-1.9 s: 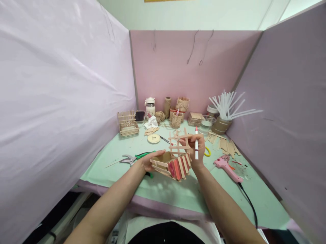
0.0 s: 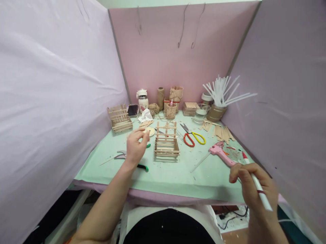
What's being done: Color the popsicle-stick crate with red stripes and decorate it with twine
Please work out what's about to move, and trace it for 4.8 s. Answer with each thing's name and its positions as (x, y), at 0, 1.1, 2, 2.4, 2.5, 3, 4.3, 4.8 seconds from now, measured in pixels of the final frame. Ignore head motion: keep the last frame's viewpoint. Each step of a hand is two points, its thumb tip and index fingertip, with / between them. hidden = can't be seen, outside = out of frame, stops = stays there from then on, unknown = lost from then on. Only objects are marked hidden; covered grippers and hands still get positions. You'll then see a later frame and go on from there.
white marker with red tip: (257, 183) (194, 168) (210, 137) (232, 129) (238, 129) (202, 123) (188, 123) (188, 123)
green-handled pruning shears: (127, 157) (127, 157) (127, 157) (127, 157) (127, 157) (127, 157) (127, 144) (120, 143)
left hand: (148, 133)/(148, 140) (196, 177)/(193, 177) (181, 171)/(180, 174) (168, 156)/(167, 158) (163, 152)/(162, 154) (143, 126)/(142, 128) (132, 139)/(133, 140) (154, 129)/(154, 127)
right hand: (238, 167)/(237, 179) (189, 174)/(186, 154) (203, 137)/(199, 132) (222, 124)/(216, 123) (229, 122)/(224, 120) (203, 122)/(199, 119) (182, 136)/(182, 136) (182, 126)/(184, 132)

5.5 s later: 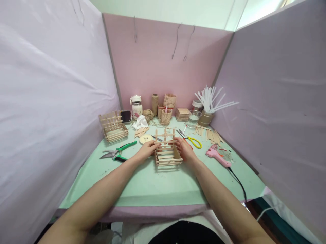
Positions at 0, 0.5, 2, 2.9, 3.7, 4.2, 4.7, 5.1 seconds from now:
ball of jute twine: (148, 115) (148, 115) (151, 107) (164, 70) (211, 87) (220, 96) (209, 99) (203, 102)
left hand: (162, 143)/(161, 145) (160, 142)/(160, 143) (153, 140)/(149, 128) (145, 123)/(146, 120) (157, 107)/(157, 102) (154, 98)/(149, 96) (154, 102)/(150, 98) (160, 99)/(157, 94)
right hand: (176, 137)/(172, 140) (170, 115)/(172, 115) (146, 107)/(152, 103) (162, 77)/(170, 66) (210, 92)/(211, 81) (218, 100)/(218, 89) (209, 101)/(209, 92) (206, 102)/(203, 99)

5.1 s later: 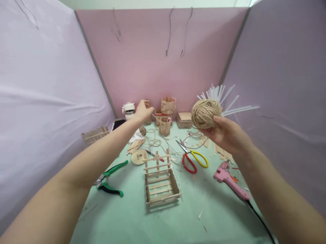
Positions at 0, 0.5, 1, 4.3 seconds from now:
ball of jute twine: (206, 114) (205, 136) (182, 209) (122, 182)
left hand: (153, 109)/(149, 102) (229, 194)/(217, 192) (183, 231)/(176, 183) outside
right hand: (210, 117)/(207, 112) (214, 132)/(205, 133) outside/(193, 202) unknown

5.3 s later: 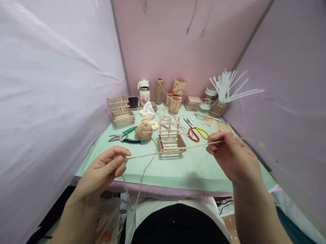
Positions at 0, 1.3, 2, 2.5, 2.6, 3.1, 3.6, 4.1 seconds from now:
left hand: (122, 155)/(127, 155) (146, 152)/(149, 155) (166, 146)/(163, 130) (157, 143)/(158, 141) (156, 144)/(158, 143) (156, 144)/(159, 142) (159, 143)/(160, 147) (159, 145)/(161, 147)
right hand: (225, 131)/(214, 139) (174, 134)/(173, 135) (164, 142)/(163, 142) (163, 132)/(161, 133) stops

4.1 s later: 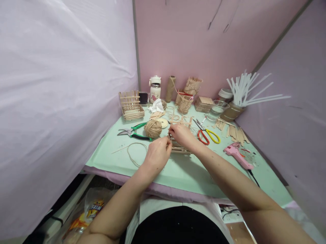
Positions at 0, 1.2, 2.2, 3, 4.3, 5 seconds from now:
left hand: (169, 144)/(171, 146) (147, 138)/(146, 141) (175, 151)/(173, 157) (170, 159)/(170, 151) (166, 156)/(165, 158) (174, 164)/(175, 162)
right hand: (171, 130)/(170, 134) (196, 135)/(196, 132) (185, 153)/(185, 157) (180, 158)/(182, 164) (175, 166)/(173, 168) (177, 163)/(175, 168)

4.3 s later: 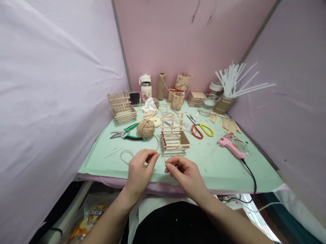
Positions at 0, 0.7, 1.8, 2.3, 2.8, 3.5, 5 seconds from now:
left hand: (158, 155)/(158, 157) (167, 162)/(168, 160) (166, 160)/(165, 162) (166, 160)/(168, 162) (166, 157)/(167, 160) (164, 159)/(165, 158) (167, 162)/(166, 159)
right hand: (167, 164)/(166, 166) (169, 161)/(168, 166) (172, 162)/(169, 159) (171, 160)/(168, 162) (169, 161)/(170, 163) (173, 153)/(174, 158) (170, 157)/(169, 160)

